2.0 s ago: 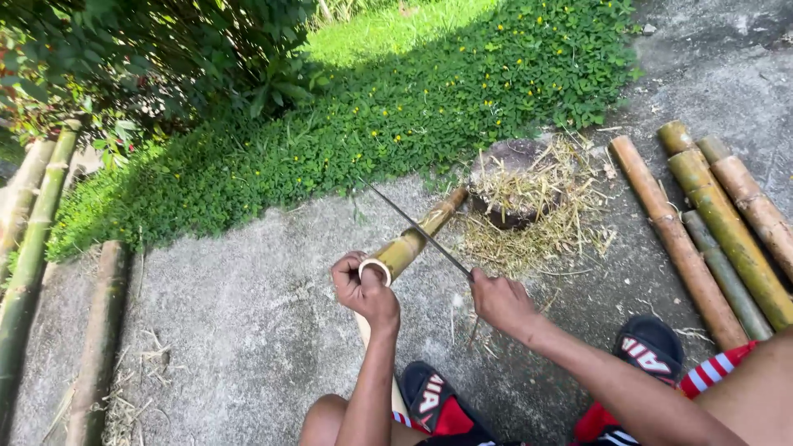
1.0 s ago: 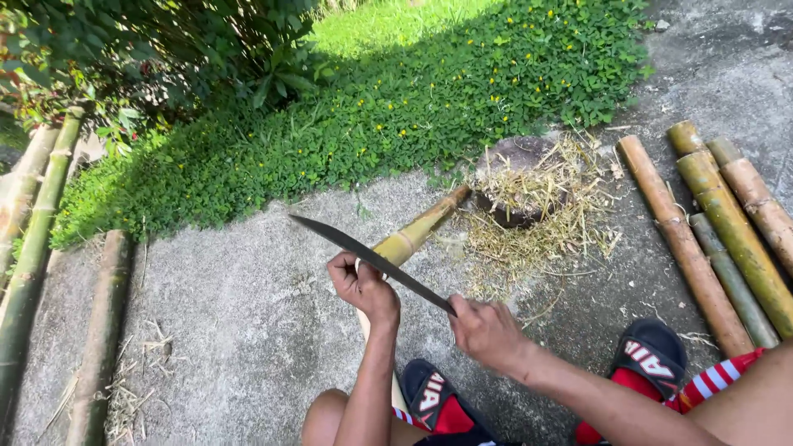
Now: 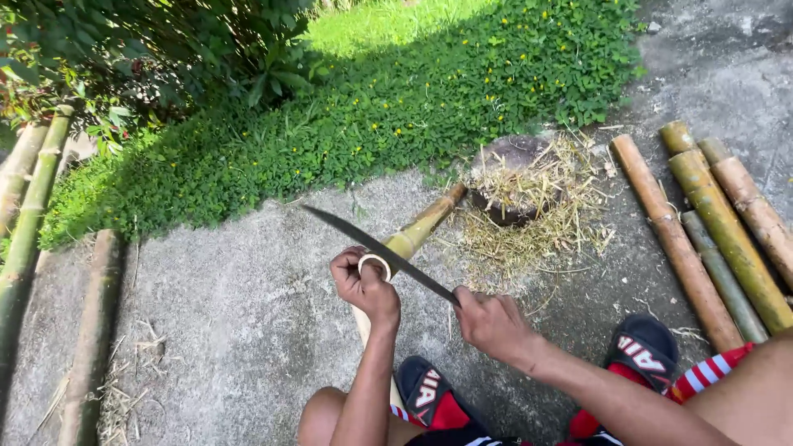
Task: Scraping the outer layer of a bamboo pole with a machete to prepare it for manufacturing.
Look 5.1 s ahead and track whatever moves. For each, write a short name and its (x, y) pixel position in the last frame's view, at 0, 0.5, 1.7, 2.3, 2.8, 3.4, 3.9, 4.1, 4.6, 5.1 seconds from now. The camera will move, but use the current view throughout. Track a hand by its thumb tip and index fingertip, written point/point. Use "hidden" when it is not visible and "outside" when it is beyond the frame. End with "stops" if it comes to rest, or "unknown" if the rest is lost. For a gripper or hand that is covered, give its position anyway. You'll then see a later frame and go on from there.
machete with wrapped handle: (421, 278) (423, 279) (513, 267) (443, 284) (431, 275) (431, 278) (459, 261) (453, 267) (450, 256) (470, 247)
left hand: (366, 265)/(360, 262) (364, 266)/(356, 260) (364, 255)/(362, 247) (386, 266)/(377, 261) (393, 266)/(386, 262) (386, 263)/(377, 258) (379, 266)/(371, 263) (386, 267)/(378, 263) (387, 276)/(380, 271) (376, 267)/(369, 265)
right hand: (464, 307)/(465, 298) (460, 302)/(461, 300) (520, 282)/(519, 284) (465, 313)/(465, 307) (458, 306)/(457, 297) (464, 304)/(463, 302) (483, 287)/(489, 292) (478, 293)/(480, 288) (479, 274)/(485, 283) (487, 267)/(491, 281)

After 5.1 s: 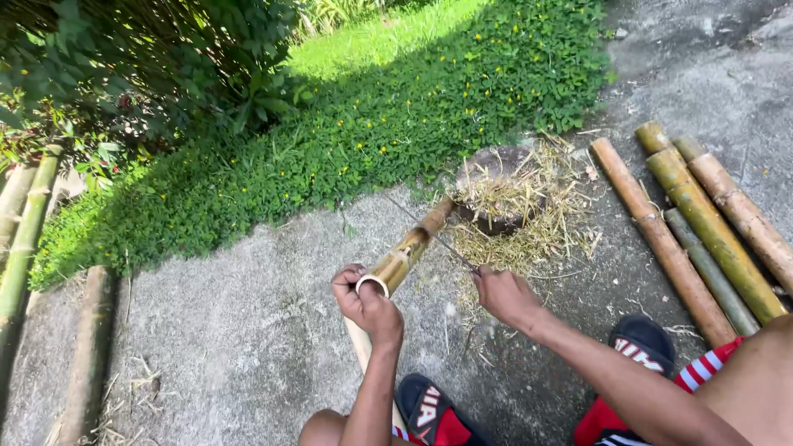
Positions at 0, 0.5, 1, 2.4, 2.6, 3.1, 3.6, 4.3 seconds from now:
yellow-brown bamboo pole: (413, 245) (410, 245) (410, 243) (401, 247) (396, 246) (387, 248) stops
machete with wrapped handle: (458, 255) (455, 280) (436, 278) (453, 272) (426, 288) (425, 289) (427, 294) (427, 300)
left hand: (365, 281)/(358, 280) (365, 276)/(355, 272) (372, 282)/(363, 278) (350, 281)/(340, 277) (341, 282)/(329, 279) (332, 288)/(319, 284) stops
right hand: (476, 273)/(482, 287) (473, 304)/(472, 313) (457, 303)/(456, 297) (452, 279)/(443, 274) (432, 288)/(422, 280) (436, 290)/(435, 301) (435, 296)/(432, 306) (424, 309)/(424, 321)

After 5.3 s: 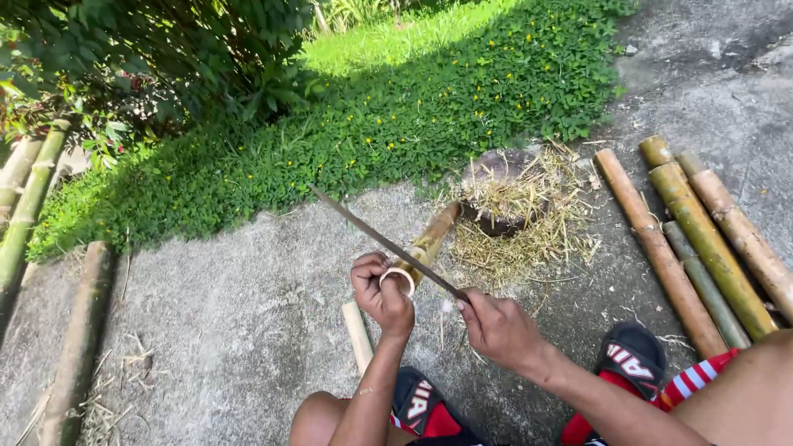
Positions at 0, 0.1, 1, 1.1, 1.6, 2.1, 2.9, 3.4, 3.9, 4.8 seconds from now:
machete with wrapped handle: (431, 275) (425, 279) (420, 278) (415, 282) (423, 280) (421, 285) (420, 279) (419, 271) (406, 289) (413, 285)
left hand: (387, 277)/(382, 273) (387, 279)/(381, 276) (385, 280)/(382, 278) (385, 277)/(381, 279) (387, 280)/(381, 279) (383, 280)/(379, 278) (382, 276)/(376, 274) (373, 276)/(367, 274) (370, 276)/(365, 277) (377, 276)/(373, 277)
right hand: (464, 302)/(464, 304) (459, 305)/(461, 298) (454, 306)/(457, 303) (453, 306)/(454, 295) (465, 313)/(469, 309) (461, 312)/(466, 308) (454, 302)/(455, 297) stops

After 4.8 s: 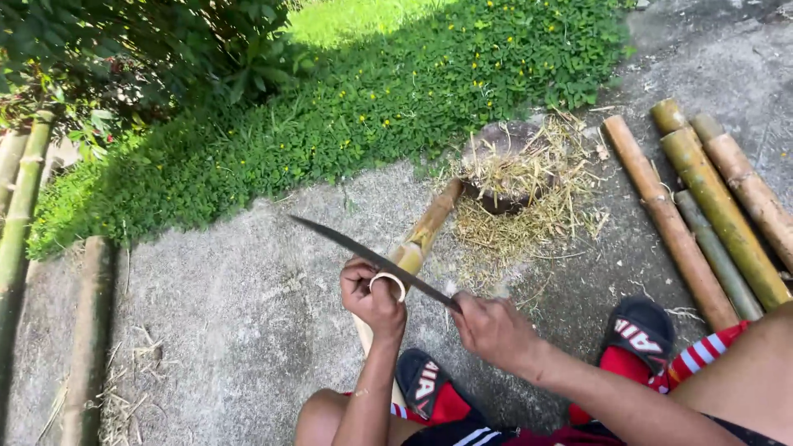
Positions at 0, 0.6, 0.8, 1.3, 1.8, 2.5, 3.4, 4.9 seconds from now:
yellow-brown bamboo pole: (421, 235) (413, 239) (403, 231) (398, 239) (398, 238) (404, 241) (398, 243) (397, 235)
machete with wrapped handle: (415, 282) (447, 253) (445, 260) (444, 280) (448, 281) (446, 296) (445, 284) (450, 291)
left hand: (377, 275)/(372, 277) (355, 272)/(351, 271) (341, 261)/(332, 256) (344, 282)/(340, 275) (348, 281)/(346, 276) (351, 282)/(349, 275) (345, 281)/(343, 273) (344, 271)/(335, 264)
right hand: (457, 305)/(461, 303) (471, 270)/(475, 272) (470, 286)/(466, 278) (439, 290)/(440, 299) (441, 292)/(443, 299) (446, 299)/(449, 307) (439, 293)/(441, 301) (446, 307)/(448, 317)

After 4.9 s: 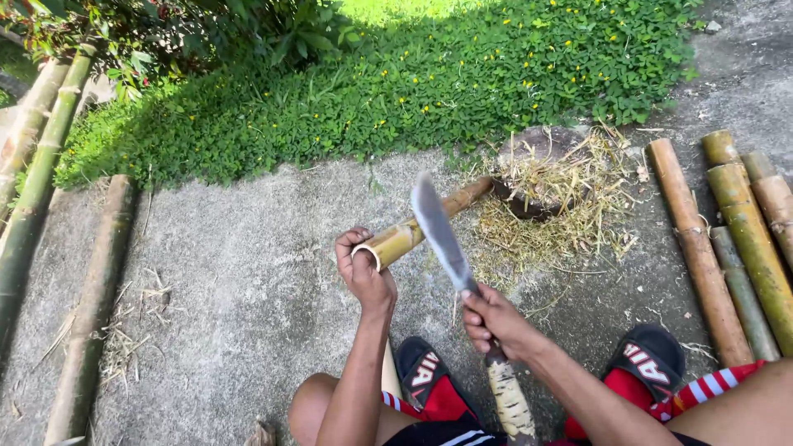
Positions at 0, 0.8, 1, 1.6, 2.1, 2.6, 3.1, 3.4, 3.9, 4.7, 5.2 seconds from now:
yellow-brown bamboo pole: (425, 222) (487, 224) (448, 131) (411, 149) (399, 188) (400, 199) (401, 207) (402, 203) (404, 196) (413, 196) (412, 199)
machete with wrapped handle: (467, 286) (583, 335) (598, 327) (543, 237) (505, 203) (501, 201) (506, 197) (507, 197) (508, 200) (508, 204) (514, 204)
left hand: (367, 249)/(359, 241) (496, 227)/(499, 229) (504, 177)/(476, 168) (441, 147)/(396, 123) (423, 164)/(397, 168) (422, 176)/(394, 178) (425, 179)/(398, 181) (425, 178)/(398, 180) (426, 176)/(399, 178) (438, 177)/(409, 176) (439, 173)/(410, 174)
right hand: (460, 301)/(461, 311) (576, 335)/(567, 324) (586, 338)/(581, 314) (537, 235)/(538, 240) (517, 222)/(515, 223) (517, 218)/(517, 227) (520, 209)/(521, 219) (523, 212)/(524, 220) (524, 220)/(524, 222) (523, 224)/(523, 225) (532, 214)/(531, 225)

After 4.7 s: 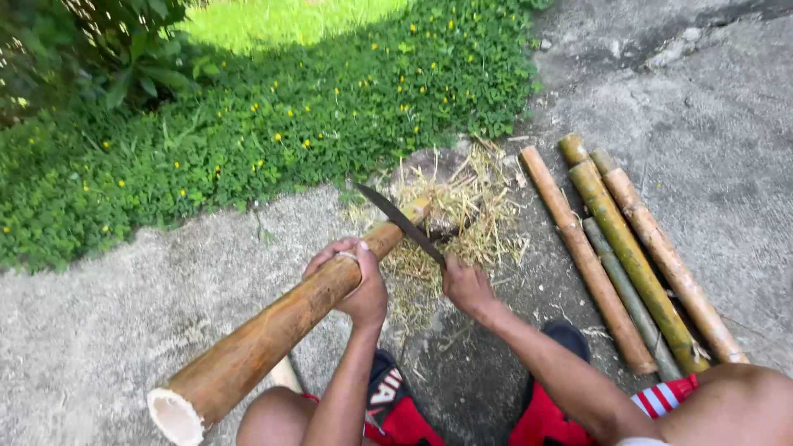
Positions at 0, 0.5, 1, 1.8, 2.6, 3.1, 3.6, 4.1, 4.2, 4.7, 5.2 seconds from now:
yellow-brown bamboo pole: (335, 280) (334, 284) (335, 287) (342, 297) (336, 294) (337, 297) (338, 299) (333, 294) (333, 294) (329, 289) (324, 291)
machete with wrapped handle: (430, 249) (435, 249) (438, 248) (459, 236) (443, 244) (442, 244) (456, 233) (451, 235) (456, 236) (434, 241) (436, 245)
left hand: (359, 251)/(325, 257) (360, 247)/(327, 255) (360, 251)/(324, 256) (364, 262)/(328, 269) (362, 266)/(327, 271) (362, 268)/(330, 273) (364, 268)/(331, 271) (363, 266)/(332, 269) (359, 259)/(326, 264) (358, 262)/(326, 260) (354, 260)/(319, 262)
right hand: (449, 268)/(448, 268) (455, 257)/(456, 267) (456, 258)/(457, 264) (471, 256)/(475, 257) (459, 262)/(458, 266) (460, 258)/(463, 267) (470, 250)/(472, 257) (464, 253)/(461, 261) (468, 247)/(470, 253) (455, 257)/(457, 264) (457, 256)/(457, 261)

